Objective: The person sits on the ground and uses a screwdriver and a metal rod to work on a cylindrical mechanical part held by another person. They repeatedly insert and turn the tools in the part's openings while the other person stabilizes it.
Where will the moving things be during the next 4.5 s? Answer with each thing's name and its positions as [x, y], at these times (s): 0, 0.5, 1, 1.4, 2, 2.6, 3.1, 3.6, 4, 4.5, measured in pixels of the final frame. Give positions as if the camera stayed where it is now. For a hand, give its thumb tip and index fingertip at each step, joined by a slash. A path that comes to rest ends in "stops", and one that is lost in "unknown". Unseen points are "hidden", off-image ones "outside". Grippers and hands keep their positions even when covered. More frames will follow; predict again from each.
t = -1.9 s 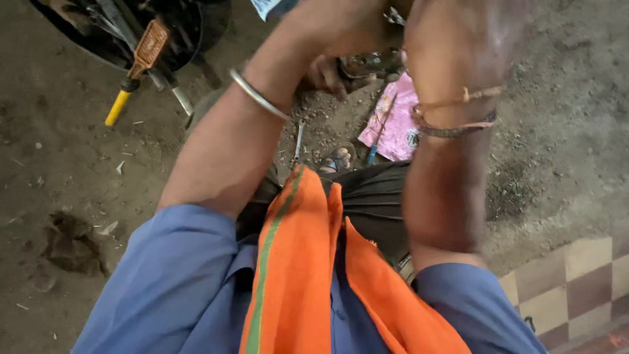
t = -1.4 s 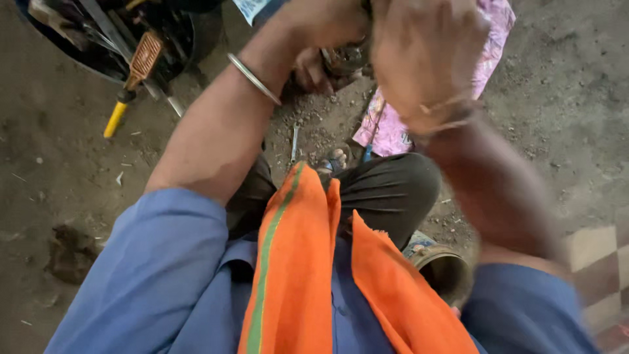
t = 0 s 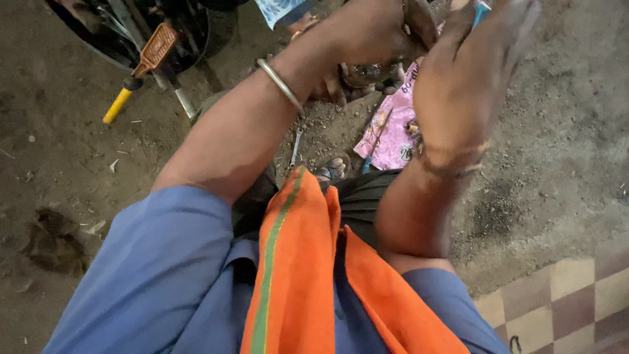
blue T-handle hex key: [479, 13] [442, 9] [444, 26] [453, 25] [472, 23] [465, 41] [475, 14] [447, 39] [466, 52] [450, 60]
left hand: [419, 56]/[432, 43] [419, 52]/[427, 34] [413, 47]/[418, 25] [429, 47]/[444, 42] [437, 55]/[446, 38] [439, 57]/[458, 46] [428, 49]/[443, 44] [425, 59]/[432, 43] [428, 63]/[437, 50] [423, 62]/[420, 43]
right hand: [467, 20]/outside [427, 19]/[446, 11] outside [448, 19]/[445, 28] [468, 51]/[486, 14] [475, 58]/[449, 30] [484, 41]/[457, 33] [451, 64]/[456, 46] [466, 53]/[475, 48] [460, 58]/[473, 53]

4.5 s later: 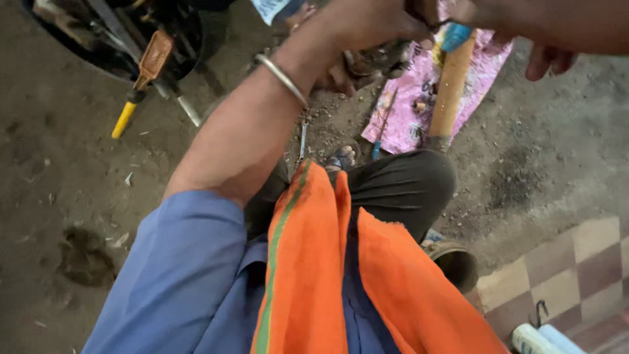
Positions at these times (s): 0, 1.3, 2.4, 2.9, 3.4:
blue T-handle hex key: [453, 34] [436, 28] [454, 47] [464, 29] [459, 37]
left hand: [424, 41]/[419, 21] [414, 36]/[425, 21] [413, 46]/[411, 32] unknown
right hand: [465, 30]/[478, 23] [472, 36]/[482, 36] [472, 50]/[476, 44] [484, 59]/[485, 49] [486, 34]/[498, 18]

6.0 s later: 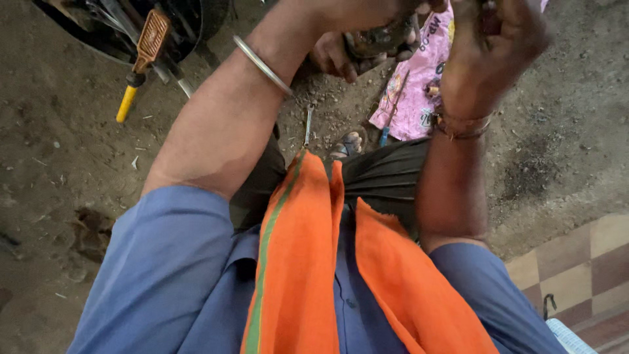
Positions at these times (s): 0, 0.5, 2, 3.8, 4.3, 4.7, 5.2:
blue T-handle hex key: hidden [507, 13] [474, 28] hidden outside outside [386, 58]
right hand: outside/[472, 4] [456, 3]/outside [456, 8]/[456, 27] [489, 23]/[493, 11] [517, 79]/[511, 83] [460, 108]/[460, 108] [427, 145]/[427, 141]

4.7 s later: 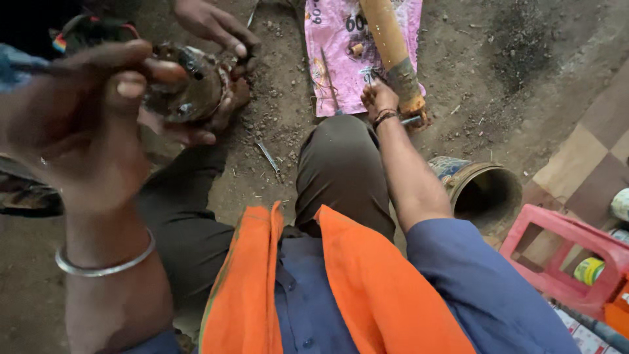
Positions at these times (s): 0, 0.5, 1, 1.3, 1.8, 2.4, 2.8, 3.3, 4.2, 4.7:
blue T-handle hex key: [25, 67] [275, 79] [330, 64] [359, 75] stops
small metal screw: hidden hidden hidden hidden hidden [283, 192] [196, 207] [174, 199] hidden hidden
left hand: [134, 79]/[144, 51] [305, 109]/[302, 112] [354, 65]/[337, 65] [340, 101]/[328, 96] [346, 122]/[339, 115] [272, 179]/[293, 187] [186, 195]/[196, 176] [164, 215]/[164, 198] [61, 114]/[90, 106] [119, 30]/[159, 34]
right hand: [371, 77]/[370, 77] [374, 120]/[373, 116] [386, 56]/[383, 44] [384, 56]/[382, 56] [438, 78]/[442, 74] [298, 193]/[296, 192] [200, 234]/[191, 222] [199, 213]/[193, 187] [274, 117]/[259, 116] [215, 63]/[204, 49]

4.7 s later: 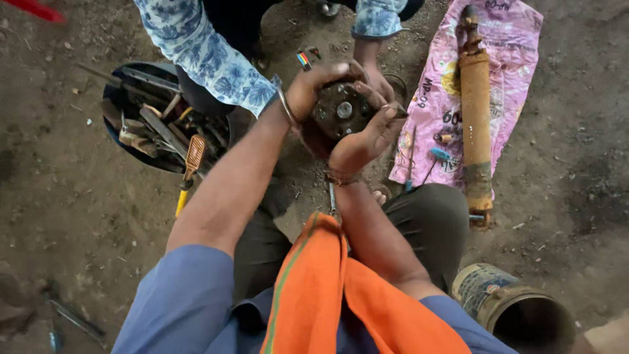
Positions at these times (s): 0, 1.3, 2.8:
rusty cylindrical motor with wires: [343, 110] [357, 105] [358, 106]
small metal screw: hidden [404, 101] [380, 87]
left hand: [339, 67]/[357, 78] [343, 79]/[365, 54] [385, 123]/[326, 88]
right hand: [395, 111]/[386, 99] [409, 104]/[396, 89] [398, 97]/[393, 88]

